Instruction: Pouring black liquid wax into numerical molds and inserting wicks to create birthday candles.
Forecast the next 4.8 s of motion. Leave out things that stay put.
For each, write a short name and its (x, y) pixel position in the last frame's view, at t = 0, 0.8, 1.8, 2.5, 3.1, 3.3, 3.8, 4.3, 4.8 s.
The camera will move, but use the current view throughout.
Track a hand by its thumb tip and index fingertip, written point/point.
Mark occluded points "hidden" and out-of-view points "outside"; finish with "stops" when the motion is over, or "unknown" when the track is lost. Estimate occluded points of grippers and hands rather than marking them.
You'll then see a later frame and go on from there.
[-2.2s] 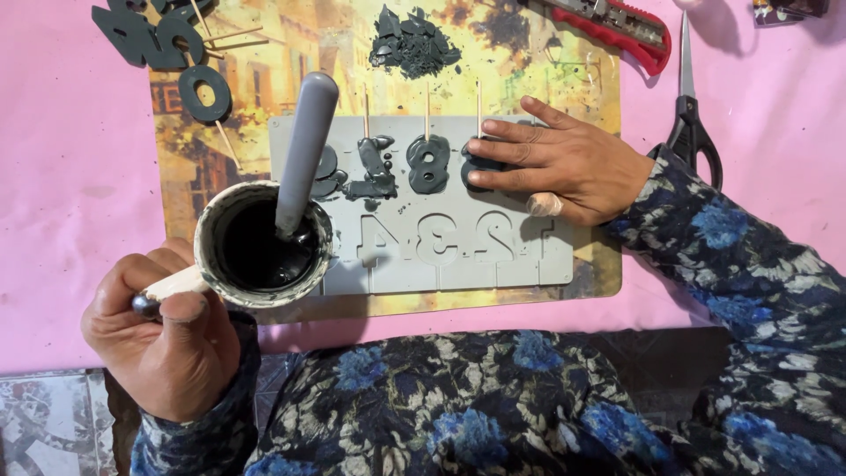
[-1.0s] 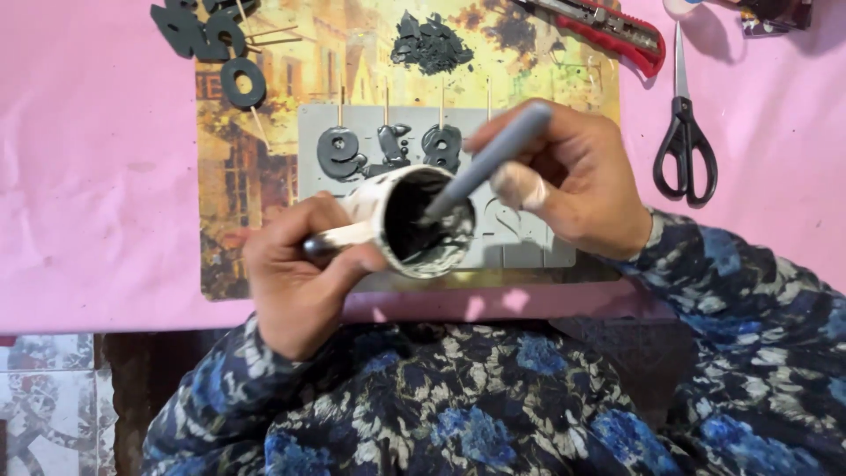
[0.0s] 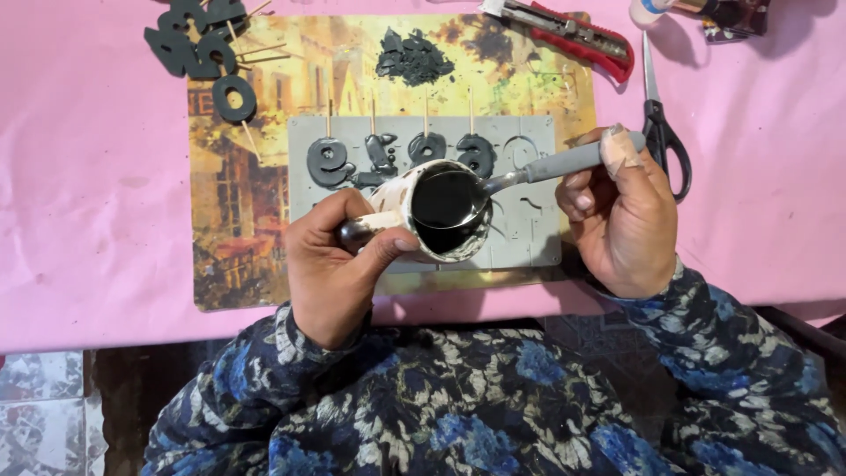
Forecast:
white mug of black wax: (434, 212) (327, 212) (317, 217) (330, 224) (443, 218) (444, 218) (440, 208) (370, 204) (313, 202)
metal spoon with gray handle: (531, 173) (623, 150) (632, 142) (651, 141) (541, 198) (510, 187) (534, 165) (607, 148) (614, 152)
left hand: (415, 229)/(369, 250) (273, 240)/(251, 266) (264, 246)/(243, 271) (276, 259)/(253, 282) (438, 239)/(380, 254) (437, 239)/(383, 254) (426, 225)/(370, 246) (336, 230)/(307, 250) (257, 235)/(234, 264)
right hand: (613, 138)/(590, 144) (705, 135)/(680, 144) (710, 129)/(695, 139) (742, 134)/(717, 138) (578, 181)/(569, 176) (556, 153)/(542, 160) (613, 124)/(593, 130) (697, 119)/(668, 131) (679, 139)/(670, 140)

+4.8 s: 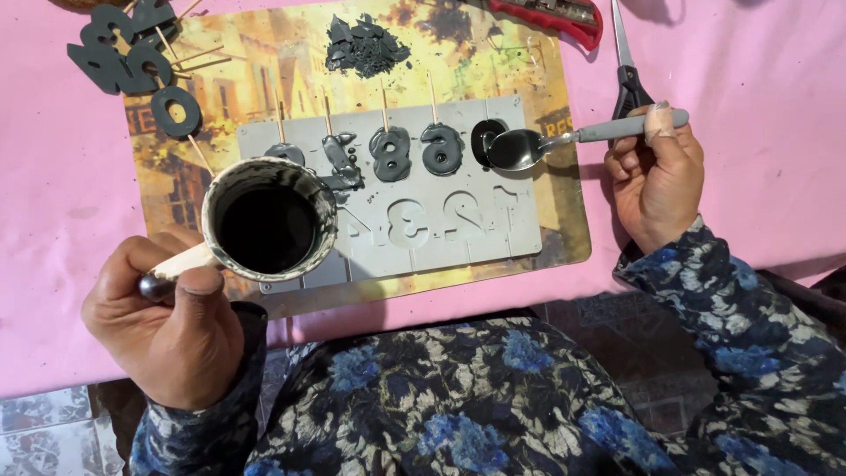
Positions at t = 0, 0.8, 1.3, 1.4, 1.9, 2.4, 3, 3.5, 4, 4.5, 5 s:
white mug of black wax: (268, 219) (284, 223) (357, 225) (374, 230) (335, 252) (207, 297) (217, 276) (239, 264) (230, 271) stops
metal spoon with gray handle: (587, 134) (599, 120) (512, 149) (476, 167) (393, 205) (266, 232) (269, 212) (297, 199) stops
black number zero candle on a stick: (176, 112) (176, 112) (176, 112) (176, 112) (176, 112) (190, 104) outside (489, 120) (473, 152) stops
left hand: (206, 262)/(191, 292) (223, 259)/(209, 293) (333, 253)/(304, 266) (350, 251)/(307, 274) (309, 279)/(260, 305) (113, 367)/(135, 371) (130, 338)/(144, 351) (154, 322)/(149, 333) (141, 334)/(140, 344) (139, 327)/(140, 337) (142, 327)/(145, 337)
right hand: (651, 116)/(642, 117) (672, 95)/(651, 110) (597, 85)/(574, 111) (555, 106)/(530, 127) (509, 50)/(389, 90) (252, 144)/(250, 126) (403, 76)/(413, 73) (530, 66)/(527, 64) (471, 96)/(464, 102) (469, 100)/(466, 103) (479, 82)/(464, 106)

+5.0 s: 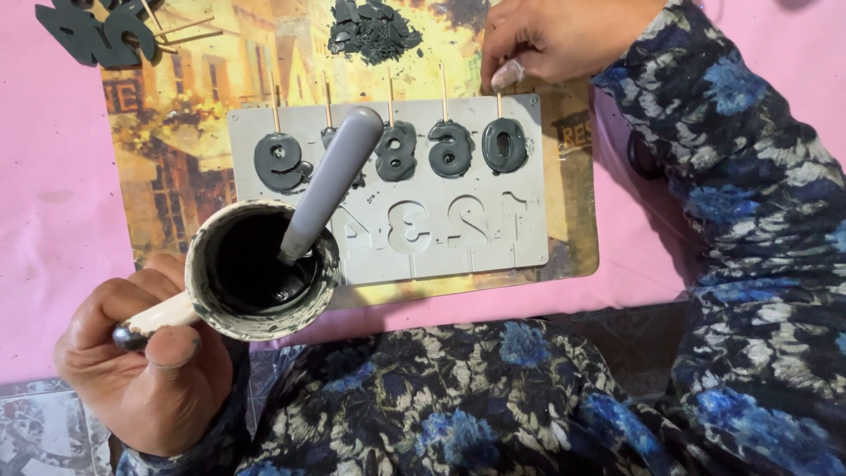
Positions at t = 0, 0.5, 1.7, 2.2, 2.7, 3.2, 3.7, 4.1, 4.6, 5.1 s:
right hand: (510, 61)/(491, 87) (529, 161)/(487, 126) (550, 209)/(504, 149) (550, 211)/(502, 147) (549, 198)/(505, 131) (573, 173)/(518, 123) (562, 176)/(516, 122) (546, 191)/(501, 142) stops

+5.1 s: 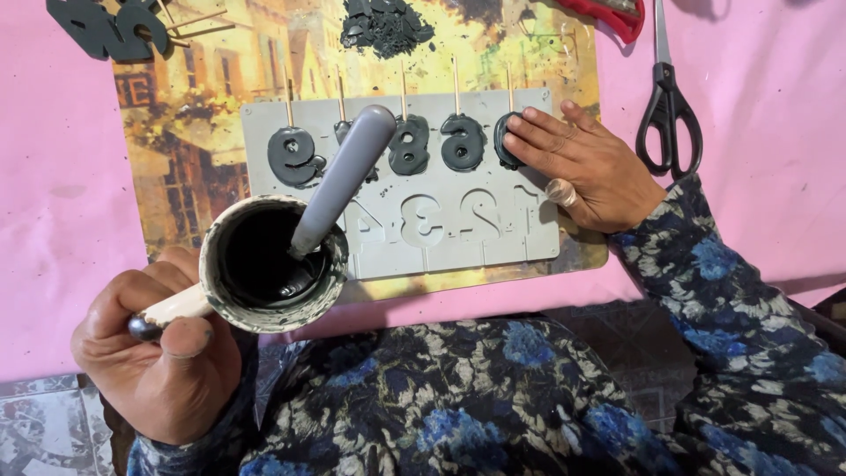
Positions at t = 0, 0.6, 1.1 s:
white mug of black wax: (272, 263) (273, 262) (296, 256)
metal spoon with gray handle: (333, 193) (333, 190) (361, 194)
left hand: (191, 331)/(182, 334) (190, 329)/(181, 331) (221, 327)/(210, 319)
right hand: (550, 195)/(508, 140) (552, 195)/(508, 144) (534, 141)/(512, 111)

